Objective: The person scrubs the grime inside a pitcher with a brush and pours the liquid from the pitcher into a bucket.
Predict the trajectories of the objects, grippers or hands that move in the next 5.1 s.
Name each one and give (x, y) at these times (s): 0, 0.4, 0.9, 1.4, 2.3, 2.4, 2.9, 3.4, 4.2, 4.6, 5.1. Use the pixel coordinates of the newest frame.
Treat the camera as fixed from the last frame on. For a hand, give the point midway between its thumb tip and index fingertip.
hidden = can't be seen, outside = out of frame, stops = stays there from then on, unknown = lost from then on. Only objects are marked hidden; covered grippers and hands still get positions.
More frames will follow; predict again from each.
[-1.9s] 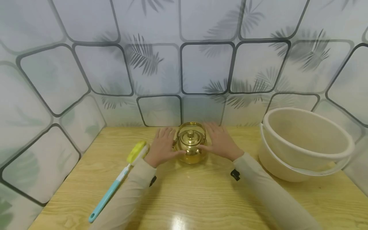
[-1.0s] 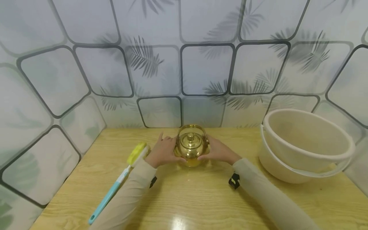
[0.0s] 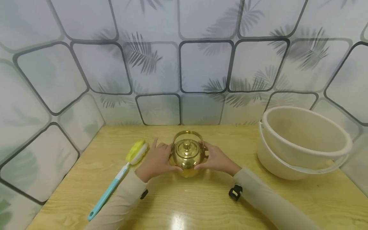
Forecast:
gold teapot lid: (187, 148) (186, 149) (186, 149) (186, 149) (186, 149) (186, 149) (187, 146) (203, 137) (223, 144) (226, 146) (222, 144)
left hand: (178, 156) (177, 155) (170, 146) stops
right hand: (195, 155) (196, 153) (194, 140) (183, 145) (182, 146) (182, 146) (182, 142) (197, 133) (219, 139) (223, 142) (220, 140)

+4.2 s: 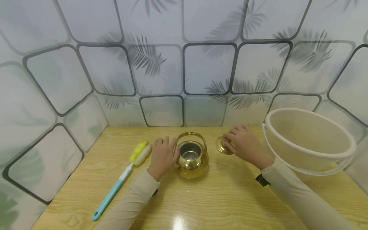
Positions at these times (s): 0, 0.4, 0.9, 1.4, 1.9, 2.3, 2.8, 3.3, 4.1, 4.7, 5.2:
gold teapot lid: (226, 145) (229, 147) (226, 145) (219, 141) (216, 137) (215, 139) stops
right hand: (223, 140) (226, 143) (223, 141) (217, 137) (213, 133) (213, 135) (213, 137) (213, 138) (210, 131) (195, 152) (189, 164)

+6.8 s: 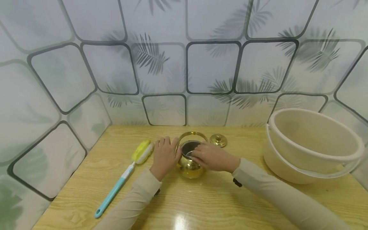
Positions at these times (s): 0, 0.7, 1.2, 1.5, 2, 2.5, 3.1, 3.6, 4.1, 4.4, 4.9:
metal tea strainer basket: (190, 149) (191, 149) (191, 148) (191, 146) (193, 141) (198, 137) (207, 133) (214, 131) (219, 131) (222, 131) (226, 132)
right hand: (193, 159) (193, 159) (194, 157) (194, 155) (196, 151) (200, 147) (207, 143) (215, 139) (220, 138) (223, 138) (226, 138)

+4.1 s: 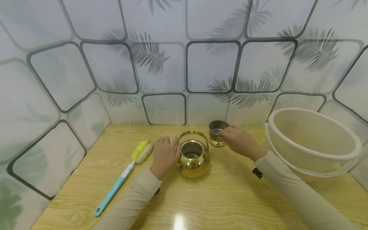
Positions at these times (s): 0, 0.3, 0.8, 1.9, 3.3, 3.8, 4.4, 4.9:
metal tea strainer basket: (219, 130) (222, 130) (225, 131) (234, 132) (236, 135) stops
right hand: (220, 138) (222, 138) (225, 138) (231, 136) (234, 140) (235, 142) (237, 142) (238, 143)

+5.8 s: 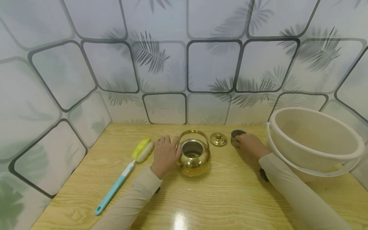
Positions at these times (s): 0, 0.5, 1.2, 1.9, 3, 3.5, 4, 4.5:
right hand: (237, 144) (236, 142) (233, 136) (223, 133) (208, 143) (207, 146) stops

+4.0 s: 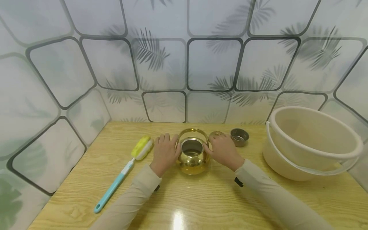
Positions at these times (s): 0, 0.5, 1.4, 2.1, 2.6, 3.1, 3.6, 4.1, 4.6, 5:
yellow sponge brush with blue handle: (125, 171) (125, 171) (125, 171) (125, 171) (125, 171) (125, 171) (125, 172) (125, 172) (122, 171) (119, 166)
left hand: (178, 141) (177, 141) (168, 145) (146, 154) (134, 162) (126, 171) (125, 174) (123, 176) (118, 175) (115, 170)

